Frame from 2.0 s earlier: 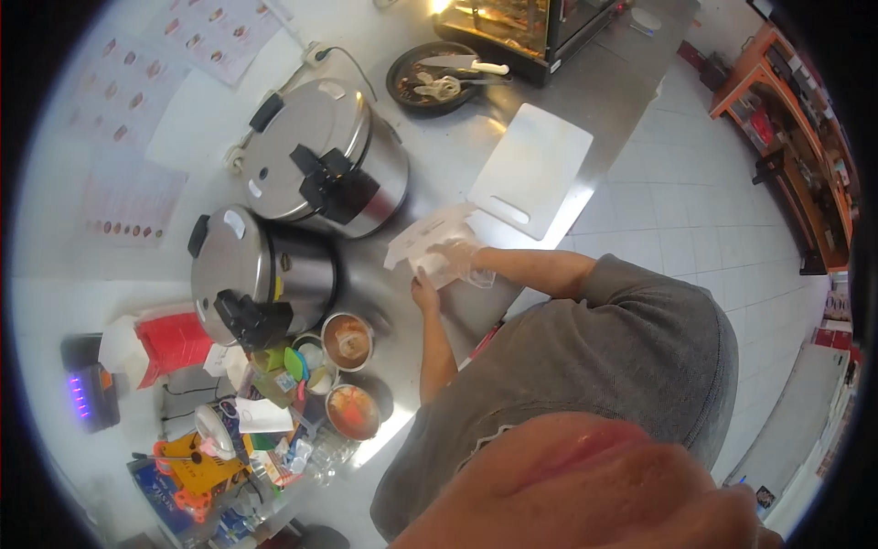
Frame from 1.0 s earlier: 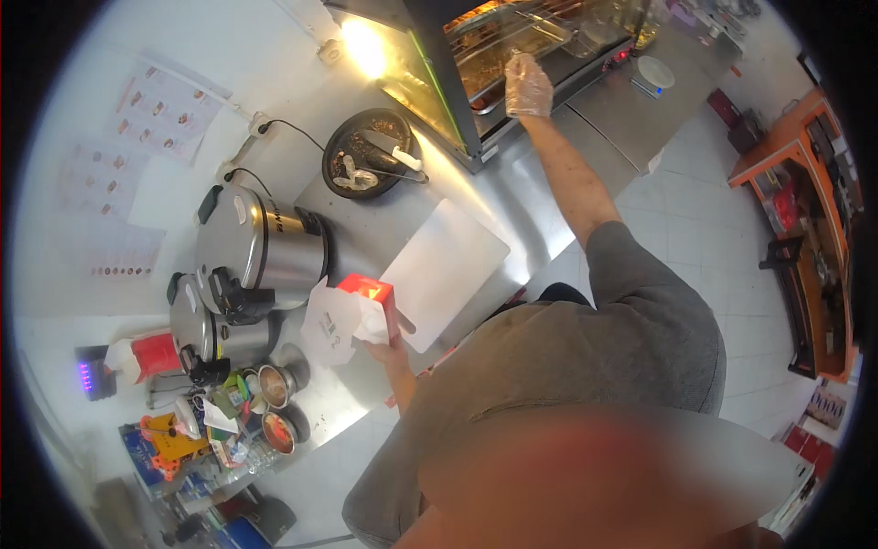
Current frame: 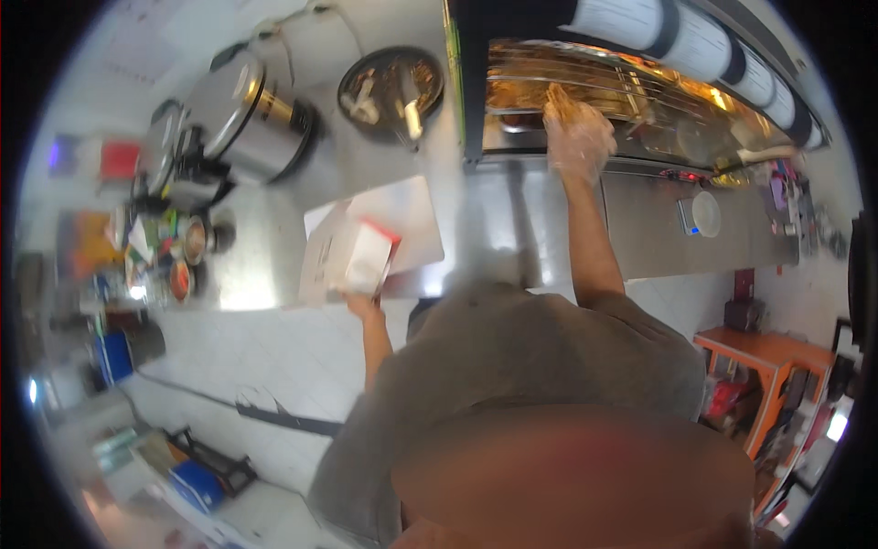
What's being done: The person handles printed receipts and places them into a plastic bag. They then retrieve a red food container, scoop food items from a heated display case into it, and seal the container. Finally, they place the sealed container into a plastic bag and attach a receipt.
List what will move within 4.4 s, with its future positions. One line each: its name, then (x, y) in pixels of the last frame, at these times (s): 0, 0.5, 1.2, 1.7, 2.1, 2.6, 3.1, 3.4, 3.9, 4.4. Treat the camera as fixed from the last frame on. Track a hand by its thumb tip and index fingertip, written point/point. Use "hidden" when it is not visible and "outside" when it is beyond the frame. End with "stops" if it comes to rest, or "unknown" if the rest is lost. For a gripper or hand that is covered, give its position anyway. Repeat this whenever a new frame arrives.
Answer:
red takeaway food box: (357, 257) (359, 221) (335, 211) (340, 224) (342, 217) (342, 222) (314, 244) (336, 255) (487, 260) (644, 256)
sliding glass display door: (672, 126) (672, 126) hidden hidden hidden hidden hidden (687, 146) (587, 117) (586, 107)
fried chicken piece: (560, 104) (363, 221) (336, 209) (343, 214) (349, 217) (350, 218) (326, 237) (346, 249) (503, 263) (648, 261)
small black scoop: hidden (373, 93) (371, 89) (303, 218) (320, 212) (314, 202) (371, 82) hidden hidden hidden
left hand: (347, 281)/(348, 274) (335, 256)/(345, 253) (316, 238)/(324, 236) (327, 238)/(331, 238) (327, 240)/(329, 238) (326, 245)/(328, 242) (301, 269)/(305, 263) (313, 275)/(321, 268) (439, 272)/(439, 265) (614, 245)/(612, 233)
right hand: (554, 111)/(575, 116) (370, 174)/(378, 156) (386, 96)/(399, 79) (330, 219)/(328, 205) (344, 217)/(348, 197) (334, 199)/(343, 182) (394, 102)/(399, 102) (609, 138)/(625, 134) (560, 172)/(561, 145) (665, 255)/(662, 244)

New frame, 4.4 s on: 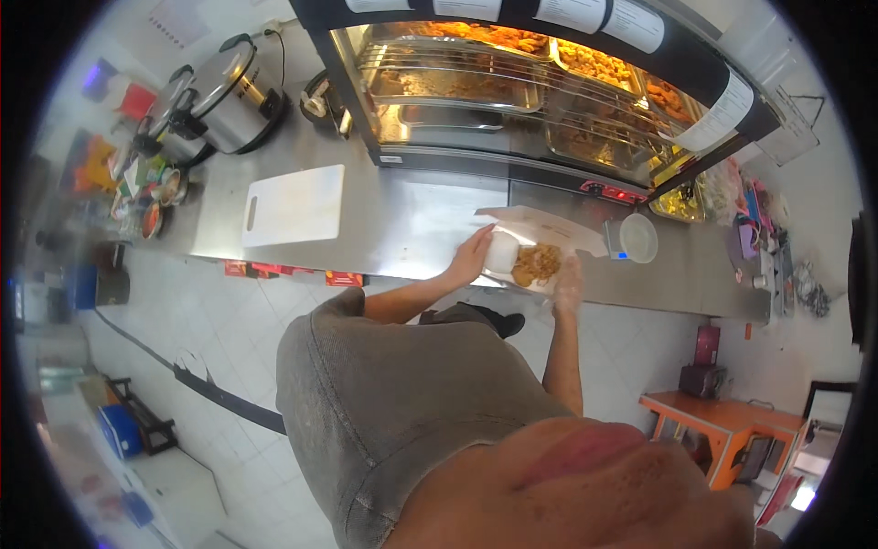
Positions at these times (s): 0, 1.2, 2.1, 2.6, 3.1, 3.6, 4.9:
red takeaway food box: (528, 257) (692, 264) stops
fried chicken piece: (536, 264) (701, 262) (701, 262) (701, 262) (701, 262) hidden hidden
black measuring spoon: hidden (669, 180) (658, 170) (632, 154) (662, 204) (689, 263) (672, 191)
printed paper receipt: hidden (633, 222) (657, 246) (662, 227) (664, 225) (676, 223) (676, 224)
left hand: (480, 235)/(487, 226) (638, 227)/(625, 214) (659, 246)/(650, 239) (656, 210)/(658, 218) (666, 226)/(658, 213) (679, 227)/(670, 210) (681, 223)/(668, 209)
right hand: (560, 260)/(561, 251) (722, 233)/(720, 233) (668, 172)/(665, 165) (640, 155)/(641, 155) (700, 166)/(695, 161) (693, 270)/(701, 256) (772, 189)/(771, 189)

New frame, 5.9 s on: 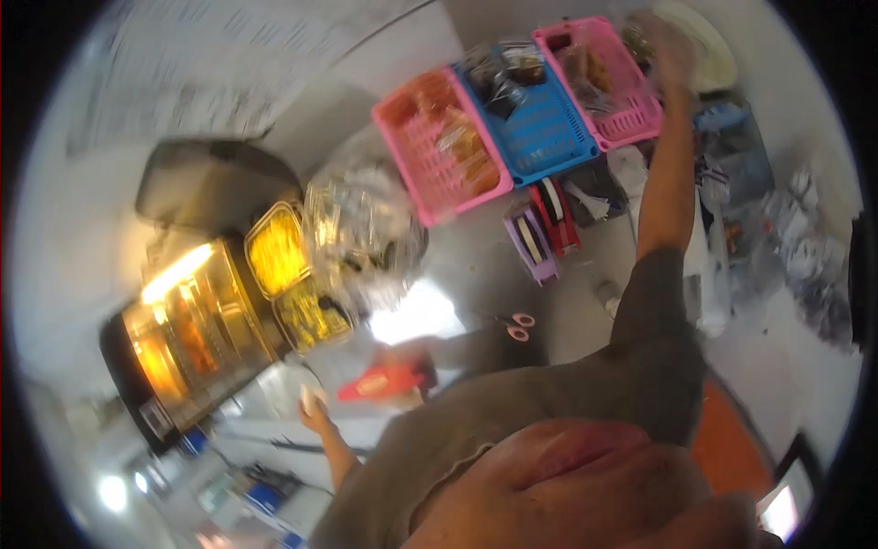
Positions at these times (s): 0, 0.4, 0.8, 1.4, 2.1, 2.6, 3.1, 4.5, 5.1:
printed paper receipt: (311, 398) (326, 419) (326, 436) (261, 389) (269, 371) (462, 352) (473, 338) (469, 354) (469, 354)
small clear condiment packet: hidden (426, 370) (392, 382) (400, 385) (400, 385) (400, 385) (400, 385) (400, 385) hidden
left hand: (302, 393)/(288, 392) (324, 419)/(313, 419) (350, 433)/(323, 435) (306, 394)/(264, 395) (292, 367)/(263, 363) (454, 380)/(446, 361) (479, 364)/(463, 344) (393, 361)/(377, 346) (393, 380)/(381, 367)
right hand: (653, 50)/(649, 35) (409, 385)/(413, 378) (374, 403)/(370, 395) (303, 391)/(298, 378) (496, 348)/(499, 338) (619, 222)/(620, 211) (621, 167)/(634, 154) (466, 347)/(449, 338) (421, 354)/(427, 331)

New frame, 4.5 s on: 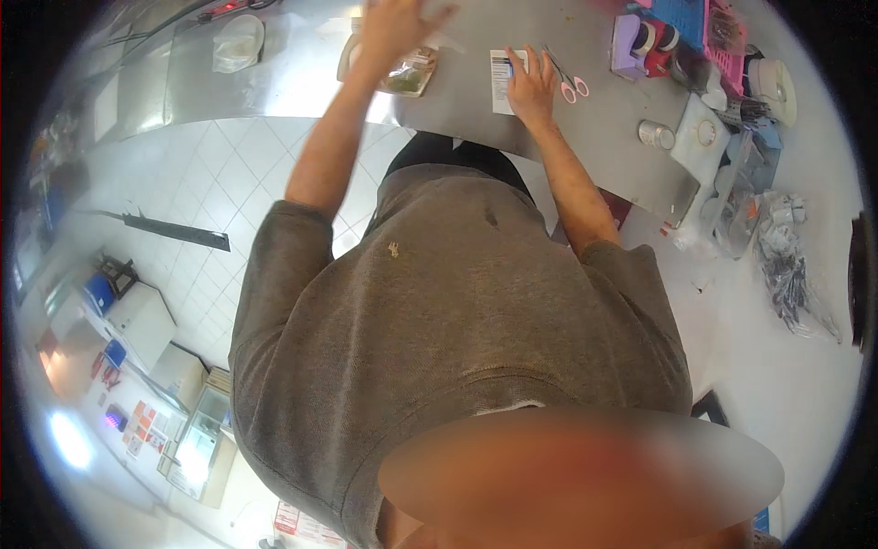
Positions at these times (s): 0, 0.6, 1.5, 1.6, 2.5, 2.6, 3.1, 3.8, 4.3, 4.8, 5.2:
red takeaway food box: (392, 66) (401, 70) (411, 69) (411, 70) (449, 87) (450, 87) (455, 74) (443, 69) stops
pack of plastic bags: hidden hidden hidden hidden hidden hidden (715, 203) (715, 203) (715, 203) (743, 198) (741, 211)
left hand: (449, 19)/(435, 1) (381, 76)/(367, 64) (383, 83)/(386, 47) (384, 89)/(401, 47) (415, 121)/(441, 93) (423, 125)/(445, 98) (451, 110)/(447, 73) (450, 91)/(418, 59) (495, 77)/(447, 53) (576, 129)/(563, 96) (683, 164)/(685, 145)
right hand: (511, 72)/(504, 50) (434, 65)/(455, 51) (451, 76)/(462, 54) (447, 84)/(450, 54) (637, 62)/(633, 59) (639, 71)/(635, 68) (503, 75)/(506, 85) (539, 92)/(546, 97) (682, 154)/(685, 152) (737, 156)/(735, 155) (751, 183)/(750, 168)

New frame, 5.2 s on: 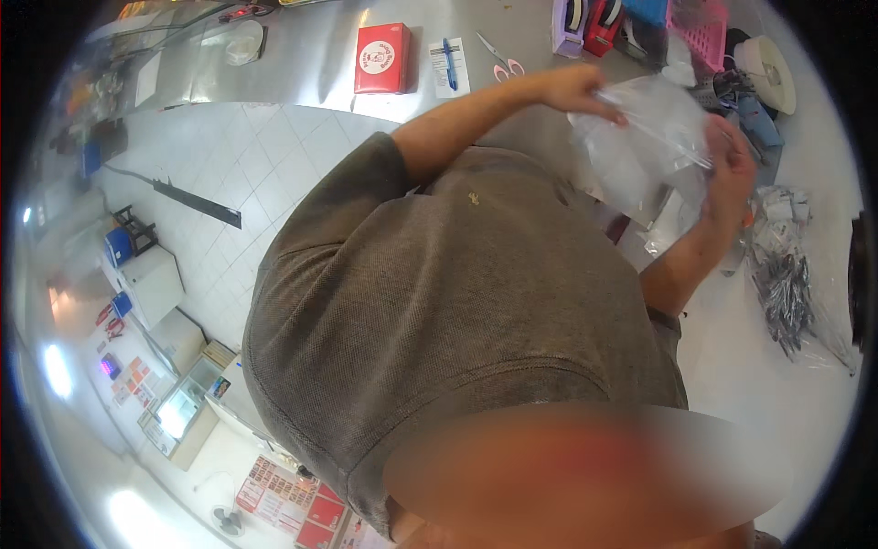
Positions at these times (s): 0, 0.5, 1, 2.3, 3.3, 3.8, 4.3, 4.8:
printed paper receipt: (449, 67) (449, 67) (449, 67) (449, 67) (449, 67) (449, 67) (455, 67) (395, 49)
clear plastic bag: (634, 137) (616, 98) (581, 96) (445, 75) (410, 110) (351, 97) (277, 79) (312, 75)
pack of plastic bags: (689, 172) (716, 191) (700, 191) stops
left hand: (608, 124)/(616, 107) (557, 65)/(550, 73) (543, 9)/(553, 22) (435, 62)/(436, 54) (373, 80)/(387, 78) (325, 77)/(338, 68) (264, 92)/(268, 86) (383, 66)/(367, 44)
right hand: (697, 132)/(698, 117) (767, 179)/(771, 187) (597, 83)/(596, 78) (501, 81)/(515, 86) (505, 124)/(504, 112) (441, 84)/(436, 76) (456, 91)/(456, 77) (386, 75)/(392, 71)

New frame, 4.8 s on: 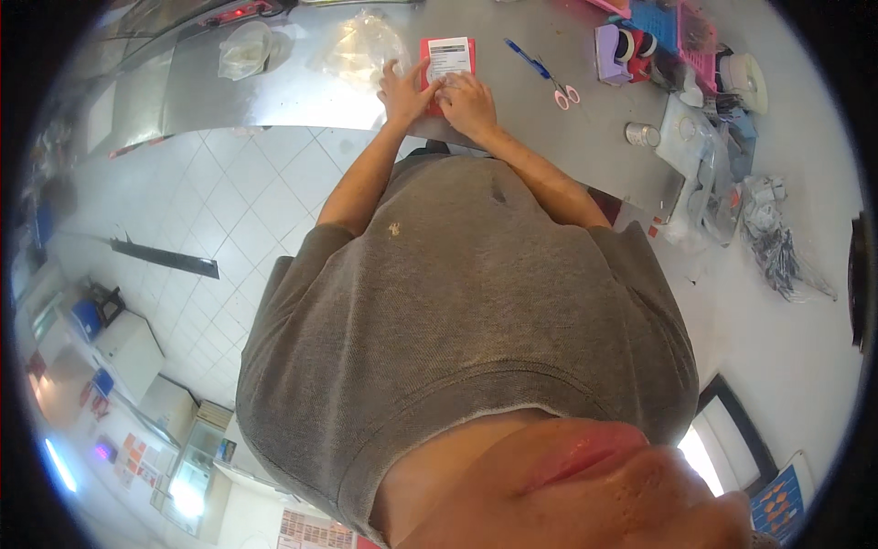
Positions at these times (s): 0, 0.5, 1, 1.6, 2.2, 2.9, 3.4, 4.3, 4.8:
printed paper receipt: (450, 66) (452, 86) (462, 86) (473, 91) (475, 89) (473, 90) (484, 91) (482, 87) (481, 84)
clear plastic bag: (361, 52) (361, 52) (361, 52) (361, 52) (361, 52) (361, 52) (361, 52) (366, 74) (384, 116)
left hand: (439, 84)/(418, 58) (449, 101)/(440, 73) (457, 111)/(444, 78) (471, 115)/(458, 81) (473, 119)/(457, 82) (475, 122)/(455, 86) (483, 125)/(468, 89) (351, 97)/(295, 63) (340, 99)/(317, 97)
right hand: (444, 95)/(447, 90) (618, 68)/(618, 69) (598, 86)/(596, 87) (466, 58)/(478, 61) (585, 45)/(601, 47) (594, 86)/(592, 88) (508, 123)/(524, 130) (414, 66)/(427, 36) (435, 122)/(416, 81)

